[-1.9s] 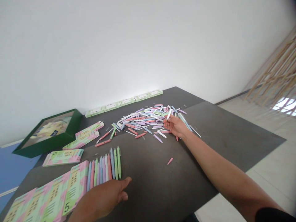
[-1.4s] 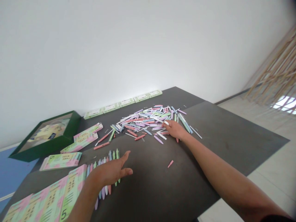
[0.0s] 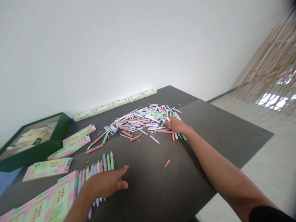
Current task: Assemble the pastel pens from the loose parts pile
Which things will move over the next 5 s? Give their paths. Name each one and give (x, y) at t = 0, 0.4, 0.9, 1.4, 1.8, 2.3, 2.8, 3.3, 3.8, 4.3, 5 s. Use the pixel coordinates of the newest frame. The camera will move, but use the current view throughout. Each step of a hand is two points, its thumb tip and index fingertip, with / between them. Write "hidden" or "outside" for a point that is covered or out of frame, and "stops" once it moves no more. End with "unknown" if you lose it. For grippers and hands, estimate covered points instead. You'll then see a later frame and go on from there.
white pen tip section: (168, 119) (172, 116) hidden hidden hidden hidden (161, 124) (159, 124) (146, 138) (147, 145) (146, 140)
white pen barrel with clip: hidden hidden hidden hidden hidden hidden hidden (153, 132) (144, 147) (141, 154) (137, 157)
left hand: (126, 184)/(128, 167) (124, 185)/(127, 170) (119, 185)/(124, 169) (114, 193)/(121, 174) (111, 200)/(119, 179) (111, 208)/(121, 185) (113, 216)/(125, 192) (115, 216)/(127, 191) (118, 206)/(128, 184) (118, 210)/(129, 186) (126, 192)/(133, 169)
right hand: (165, 122)/(166, 124) (170, 117)/(170, 118) (154, 125)/(154, 122) (156, 125)/(156, 124) (158, 126)/(157, 124) (163, 126)/(162, 125) (160, 130)/(161, 130) (157, 131)/(155, 130) (149, 143)/(146, 143) (144, 151)/(142, 148) (140, 150)/(140, 148)

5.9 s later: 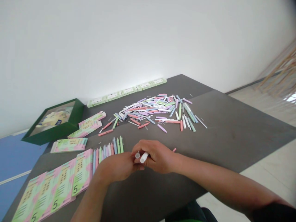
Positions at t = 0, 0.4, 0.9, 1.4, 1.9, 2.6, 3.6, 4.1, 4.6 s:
white pen tip section: (144, 157) (142, 158) (143, 158) (152, 127) (153, 125) (153, 125) (150, 128) (144, 134) (151, 131)
white pen barrel with clip: (138, 155) (137, 155) (138, 154) (143, 127) (148, 125) (150, 127) (147, 129) (145, 138) (155, 135)
right hand: (139, 160)/(133, 158) (139, 161)/(133, 157) (140, 158)/(135, 154) (149, 133)/(148, 130) (150, 130)/(147, 127) (150, 129)/(148, 129) (150, 136)/(147, 135) (156, 136)/(149, 138) (161, 132)/(153, 129)

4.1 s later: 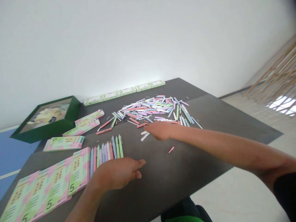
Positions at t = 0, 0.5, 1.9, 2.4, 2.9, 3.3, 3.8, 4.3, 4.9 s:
white pen tip section: (144, 133) (150, 131) (146, 135) (129, 148) (136, 141) (146, 132) (157, 124) (160, 114) (140, 123)
white pen barrel with clip: (145, 137) (154, 134) (149, 138) (135, 150) (133, 151) (137, 151) (133, 151) (126, 148) (128, 148)
left hand: (138, 175)/(145, 163) (140, 177)/(146, 166) (135, 160)/(138, 146) (138, 158)/(138, 154) (133, 161)/(133, 155) (133, 163)/(132, 160) (131, 162)/(138, 145) (129, 157)/(133, 141) (128, 159)/(134, 143)
right hand: (155, 135)/(149, 137) (161, 131)/(153, 129) (157, 135)/(148, 134) (141, 156)/(134, 149) (136, 148)/(130, 150) (141, 141)/(136, 139) (153, 129)/(150, 129) (157, 117)/(155, 117) (142, 125)/(141, 124)

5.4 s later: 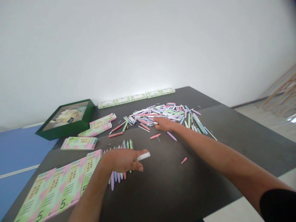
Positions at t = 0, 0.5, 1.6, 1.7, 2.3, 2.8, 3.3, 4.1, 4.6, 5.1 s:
white pen tip section: (155, 123) (163, 122) hidden hidden (168, 152) (166, 154) (166, 154) (161, 149) (164, 138) (168, 131)
white pen barrel with clip: (143, 156) (144, 159) (143, 162) (143, 162) (148, 163) (147, 162) (146, 163) (147, 164) (146, 165) (146, 167)
thin white ink refill with spring: (144, 129) (144, 129) (143, 128) (143, 128) (163, 151) (162, 153) (162, 152) (158, 149) (158, 138) (164, 134)
right hand: (156, 126)/(155, 125) (163, 127)/(159, 125) (144, 129)/(143, 129) (147, 129)/(145, 128) (170, 155)/(169, 151) (169, 157)/(168, 153) (168, 157)/(167, 152) (163, 151)/(162, 147) (162, 140)/(161, 141) (163, 134)/(163, 132)

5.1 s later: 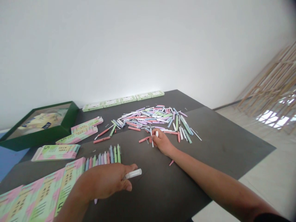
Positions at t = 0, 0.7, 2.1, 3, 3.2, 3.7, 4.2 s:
white pen tip section: (157, 134) (159, 143) hidden (153, 145) (153, 144) (147, 148) (139, 154)
white pen barrel with clip: (134, 174) (131, 162) (124, 160) (124, 159) (124, 159) (124, 160) (126, 161)
thin white ink refill with spring: (152, 138) (148, 148) (136, 153) (136, 152) (136, 152) (137, 153) hidden
left hand: (129, 187)/(136, 170) (127, 176)/(129, 175) (121, 177)/(120, 177) (120, 175)/(119, 176) (120, 174)/(119, 176) (121, 175)/(121, 176) (121, 177)/(124, 177)
right hand: (152, 137)/(152, 136) (150, 146)/(148, 146) unknown

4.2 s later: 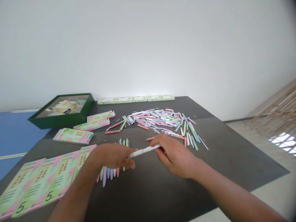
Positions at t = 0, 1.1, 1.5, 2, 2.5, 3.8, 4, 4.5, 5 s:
white pen tip section: (152, 148) (154, 149) (155, 150) (155, 150) (148, 153) (153, 150) (153, 150) (152, 149) (157, 147)
right hand: (158, 151)/(151, 148) (154, 153)/(154, 152) (156, 158)/(153, 143) (153, 154)/(155, 153) (153, 152)/(156, 155) (153, 152)/(153, 152) (152, 154)/(152, 149) (154, 151)/(154, 148) (161, 148)/(157, 145)

